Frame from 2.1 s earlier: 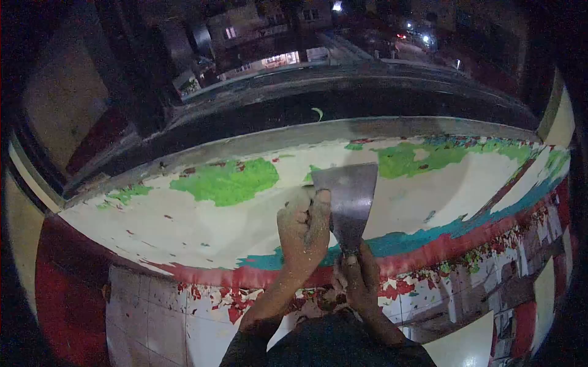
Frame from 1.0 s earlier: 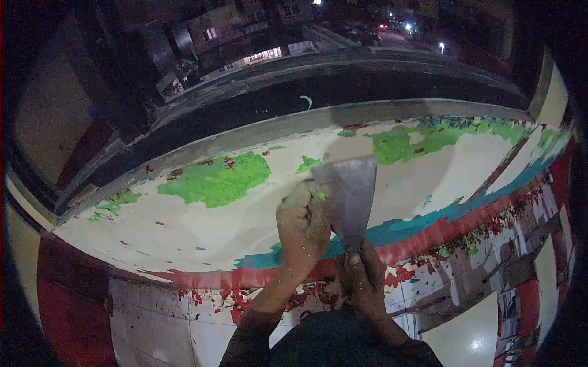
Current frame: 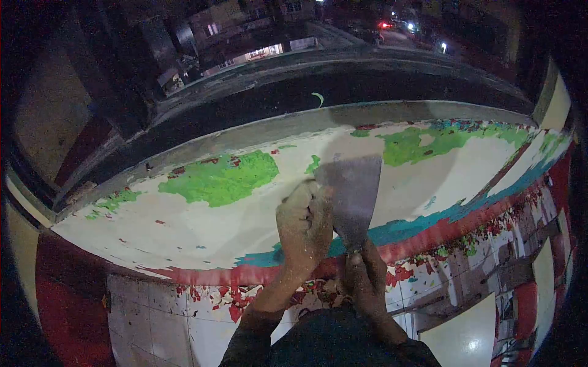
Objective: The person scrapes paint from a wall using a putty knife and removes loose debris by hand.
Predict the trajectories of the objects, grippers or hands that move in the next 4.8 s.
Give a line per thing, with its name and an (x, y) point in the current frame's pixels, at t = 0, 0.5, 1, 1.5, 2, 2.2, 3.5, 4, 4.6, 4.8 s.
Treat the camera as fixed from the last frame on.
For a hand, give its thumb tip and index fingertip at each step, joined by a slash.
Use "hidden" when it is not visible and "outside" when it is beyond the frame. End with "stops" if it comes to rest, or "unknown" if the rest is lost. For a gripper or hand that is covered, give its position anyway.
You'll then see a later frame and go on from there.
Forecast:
wide metal putty knife: (354, 206) (352, 203) (346, 216) (344, 216) (334, 201) (334, 205) (338, 198) (339, 204) (335, 200) (333, 200)
left hand: (326, 190)/(322, 204) (327, 180)/(322, 201) (323, 196)/(323, 205) (319, 194)/(318, 209) (303, 177)/(304, 190) (304, 178)/(306, 185) (309, 175)/(310, 184) (308, 178)/(307, 188) (305, 176)/(307, 185) (303, 174)/(305, 183)
right hand: (354, 255)/(345, 235) (355, 252)/(345, 232) (347, 257)/(342, 241) (346, 258)/(339, 242) (338, 251)/(330, 230) (337, 255)/(330, 232) (339, 257)/(334, 236) (339, 257)/(335, 235) (335, 254)/(331, 232) (334, 254)/(332, 231)

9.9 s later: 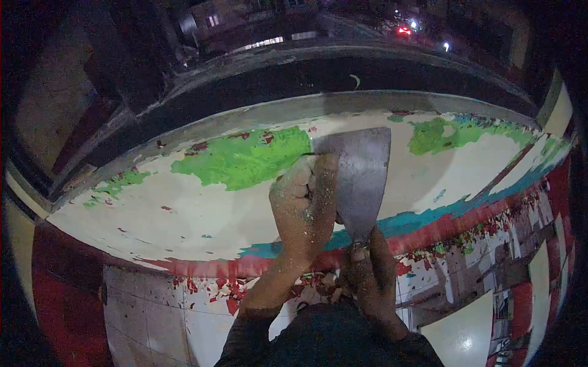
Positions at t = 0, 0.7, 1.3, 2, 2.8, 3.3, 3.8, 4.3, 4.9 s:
wide metal putty knife: (357, 190) (356, 190) (355, 185) (358, 186) (357, 187) (354, 186) (364, 159) (435, 217) (392, 225)
left hand: (329, 152)/(330, 174) (330, 151)/(331, 168) (333, 151)/(330, 167) (333, 151)/(333, 163) (332, 152)/(329, 163) (330, 151)/(327, 166) (333, 134)/(321, 155) (356, 222)/(354, 185) (215, 182)/(154, 167)
right hand: (358, 248)/(354, 223) (355, 248)/(354, 222) (354, 247)/(351, 221) (355, 249)/(354, 225) (353, 250)/(350, 225) (353, 249)/(351, 222) (366, 229)/(360, 204) (420, 250)/(417, 242) (380, 263)/(378, 252)

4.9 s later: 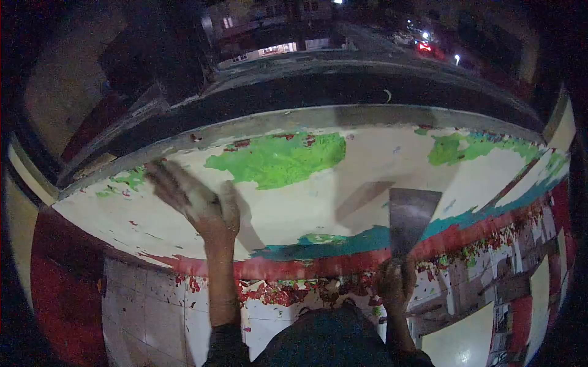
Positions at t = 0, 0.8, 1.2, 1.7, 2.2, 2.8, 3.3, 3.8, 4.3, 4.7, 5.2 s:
wide metal putty knife: (406, 231) (307, 229) (308, 222) (308, 223) (309, 226) (310, 224) (310, 222) (312, 224) (311, 225) (311, 221) (310, 217)
left hand: (245, 180)/(184, 161) (285, 213)/(285, 218) (285, 205)/(284, 213) (285, 203)/(284, 214) (289, 217)/(292, 219) (290, 212)/(291, 212) (291, 209)/(289, 219) (291, 207)/(291, 213) (294, 209)/(293, 219) (292, 207)/(290, 222) (292, 207)/(290, 225)
right hand: (394, 267)/(392, 256) (311, 264)/(304, 259) (312, 255)/(307, 254) (309, 256)/(304, 251) (309, 264)/(307, 256) (309, 263)/(324, 236) (309, 260)/(323, 235) (311, 263)/(325, 237) stops

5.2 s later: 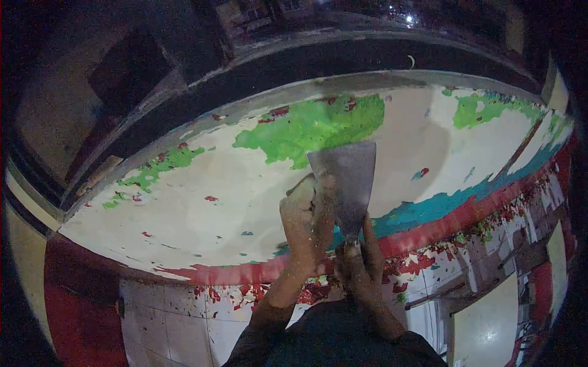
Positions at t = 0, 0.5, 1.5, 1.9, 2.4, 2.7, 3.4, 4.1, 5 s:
wide metal putty knife: (347, 195) (347, 189) (348, 196) (349, 200) (348, 198) (346, 190) (347, 207) (346, 204) (340, 205)
left hand: (333, 183)/(328, 206) (330, 178)/(329, 198) (331, 178)/(328, 204) (332, 172)/(328, 201) (327, 172)/(323, 195) (324, 168)/(325, 188) (328, 186)/(325, 198) (328, 187)/(327, 199) (322, 190)/(321, 203)

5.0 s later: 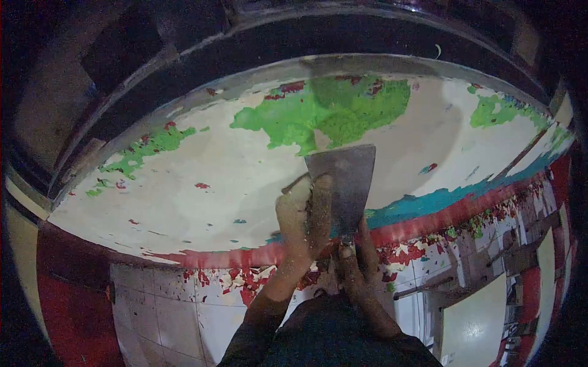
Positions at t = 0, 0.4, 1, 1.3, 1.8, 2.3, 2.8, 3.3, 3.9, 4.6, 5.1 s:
wide metal putty knife: (345, 197) (343, 202) (335, 197) (334, 202) (335, 204) (337, 202) (341, 198) (348, 195) (349, 188) (353, 191) (349, 188)
left hand: (329, 181)/(325, 194) (326, 178)/(323, 186) (318, 176)/(317, 186) (314, 183)/(316, 191) (319, 178)/(315, 192) (322, 177)/(317, 192) (327, 175)/(320, 182) (323, 170)/(322, 190) (326, 159)/(322, 183) (334, 162)/(324, 183) (325, 170)/(319, 178)
right hand: (346, 246)/(360, 213) (341, 251)/(354, 219) (336, 250)/(348, 217) (335, 254)/(348, 224) (335, 254)/(346, 224) (335, 251)/(345, 220) (343, 248)/(355, 217) (349, 252)/(364, 216) (350, 244)/(363, 206) (353, 249)/(369, 210) (353, 251)/(365, 212)

